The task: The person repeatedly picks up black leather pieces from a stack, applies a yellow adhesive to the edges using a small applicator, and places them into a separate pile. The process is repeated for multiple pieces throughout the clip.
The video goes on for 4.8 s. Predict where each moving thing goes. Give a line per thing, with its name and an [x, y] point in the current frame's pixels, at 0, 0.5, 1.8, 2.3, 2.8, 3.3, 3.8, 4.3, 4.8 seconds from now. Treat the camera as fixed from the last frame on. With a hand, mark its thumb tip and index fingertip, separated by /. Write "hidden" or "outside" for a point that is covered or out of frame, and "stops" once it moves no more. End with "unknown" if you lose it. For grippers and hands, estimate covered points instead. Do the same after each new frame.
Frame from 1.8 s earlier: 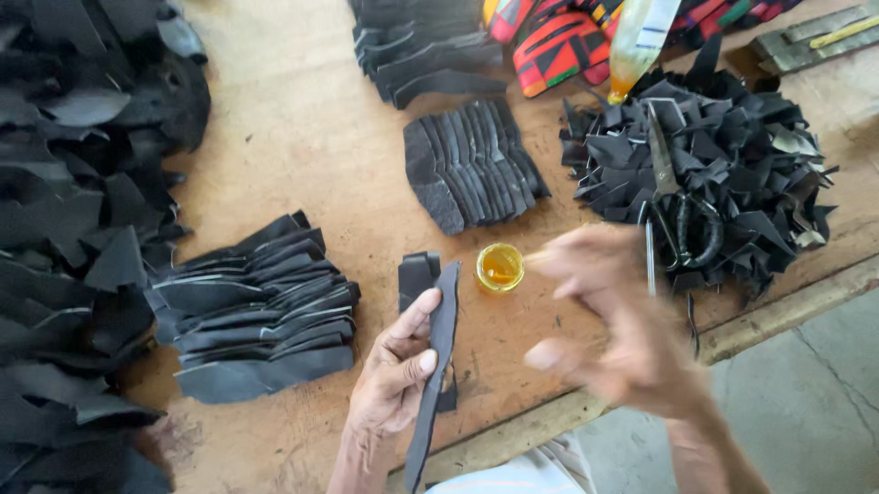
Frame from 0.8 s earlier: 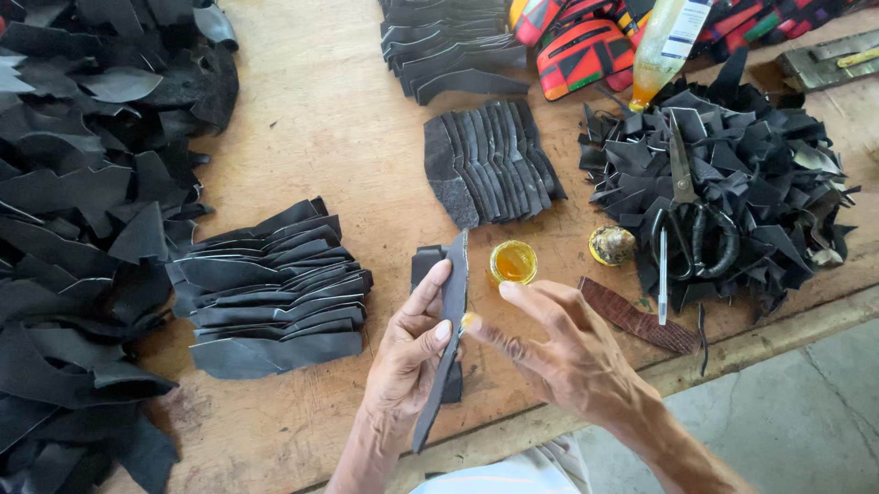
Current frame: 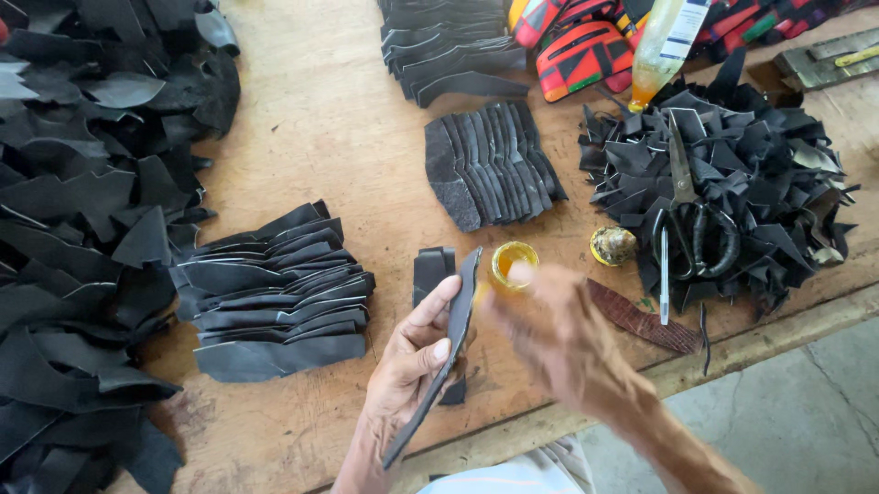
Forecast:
black leather piece: [449, 354] [449, 367] [449, 306] [452, 298] [450, 293] [444, 289] [445, 290] [452, 298] [458, 310]
left hand: [444, 349]/[458, 281] [444, 366]/[459, 301] [446, 349]/[442, 275] [451, 347]/[446, 266] [455, 346]/[442, 253] [451, 335]/[437, 250] [452, 346]/[437, 256] [450, 363]/[445, 270] [450, 379]/[450, 283]
right hand: [513, 333]/[480, 303] [513, 324]/[490, 275] [550, 370]/[560, 313] [487, 427]/[468, 319] [485, 402]/[486, 344] [487, 395]/[474, 372] [478, 375]/[468, 338] [478, 350]/[475, 305] [477, 304]/[472, 273]

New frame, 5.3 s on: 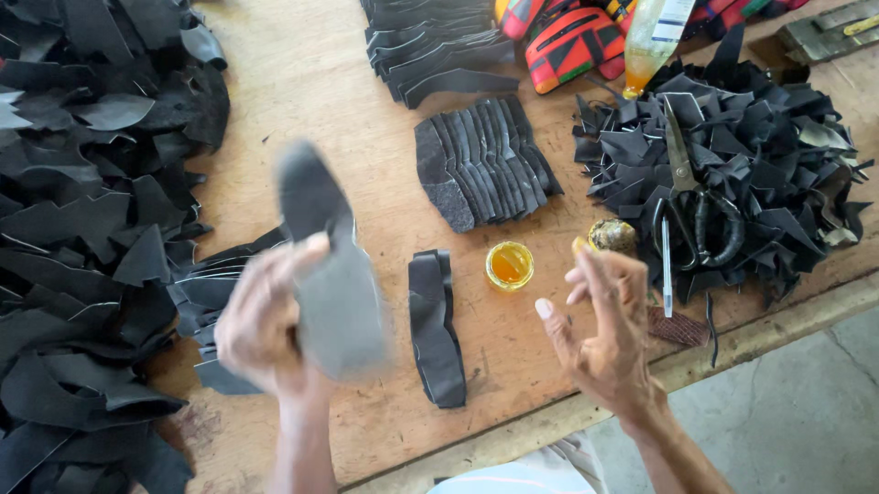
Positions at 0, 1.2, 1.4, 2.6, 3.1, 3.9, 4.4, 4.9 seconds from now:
black leather piece: [330, 258] [429, 180] stops
black leather strip: [433, 329] [433, 329] [433, 329] [443, 367] [457, 378] [454, 380] [447, 381] [456, 370]
left hand: [324, 266]/[318, 246] [420, 194]/[399, 173] [429, 287]/[406, 247] [441, 323]/[443, 284] [451, 344]/[455, 287] [450, 347]/[447, 273] [449, 350]/[445, 273] [443, 320]/[432, 277]
right hand: [543, 302]/[580, 248] [575, 317]/[588, 250] [527, 322]/[512, 269] [466, 392]/[478, 280] [464, 386]/[475, 275] [477, 375]/[465, 319] [486, 360]/[461, 328] [476, 368]/[464, 316]

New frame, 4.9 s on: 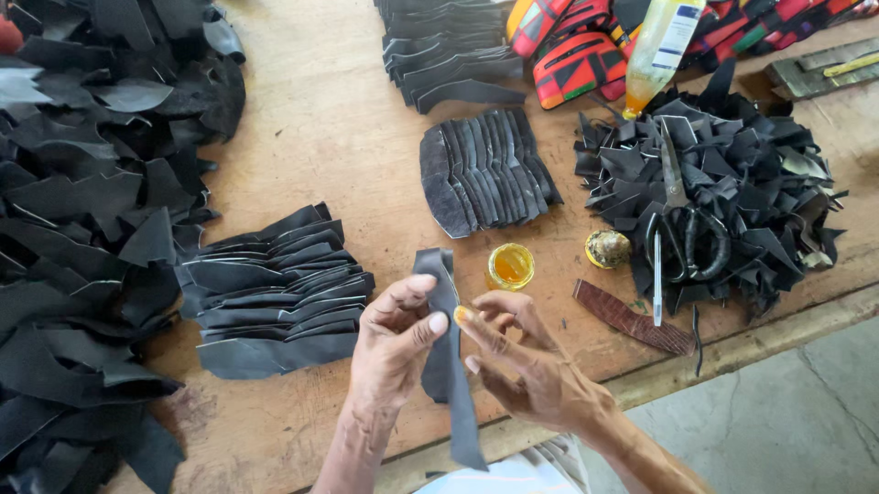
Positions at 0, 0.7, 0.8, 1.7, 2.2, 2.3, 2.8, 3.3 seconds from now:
black leather strip: [453, 364] [453, 358] [450, 359] [431, 306] [429, 289] [432, 288] [442, 289] [434, 277]
left hand: [440, 318]/[431, 276] [458, 341]/[444, 262] [453, 344]/[439, 263] [428, 340]/[413, 277] [434, 336]/[417, 280] [435, 339]/[421, 273] [443, 354]/[434, 269] [437, 343]/[423, 255]
right hand: [470, 366]/[463, 313] [498, 348]/[476, 327] [489, 360]/[469, 332] [514, 316]/[501, 270] [548, 317]/[556, 287] [563, 310]/[591, 253] [476, 407]/[459, 310] [478, 386]/[462, 354]

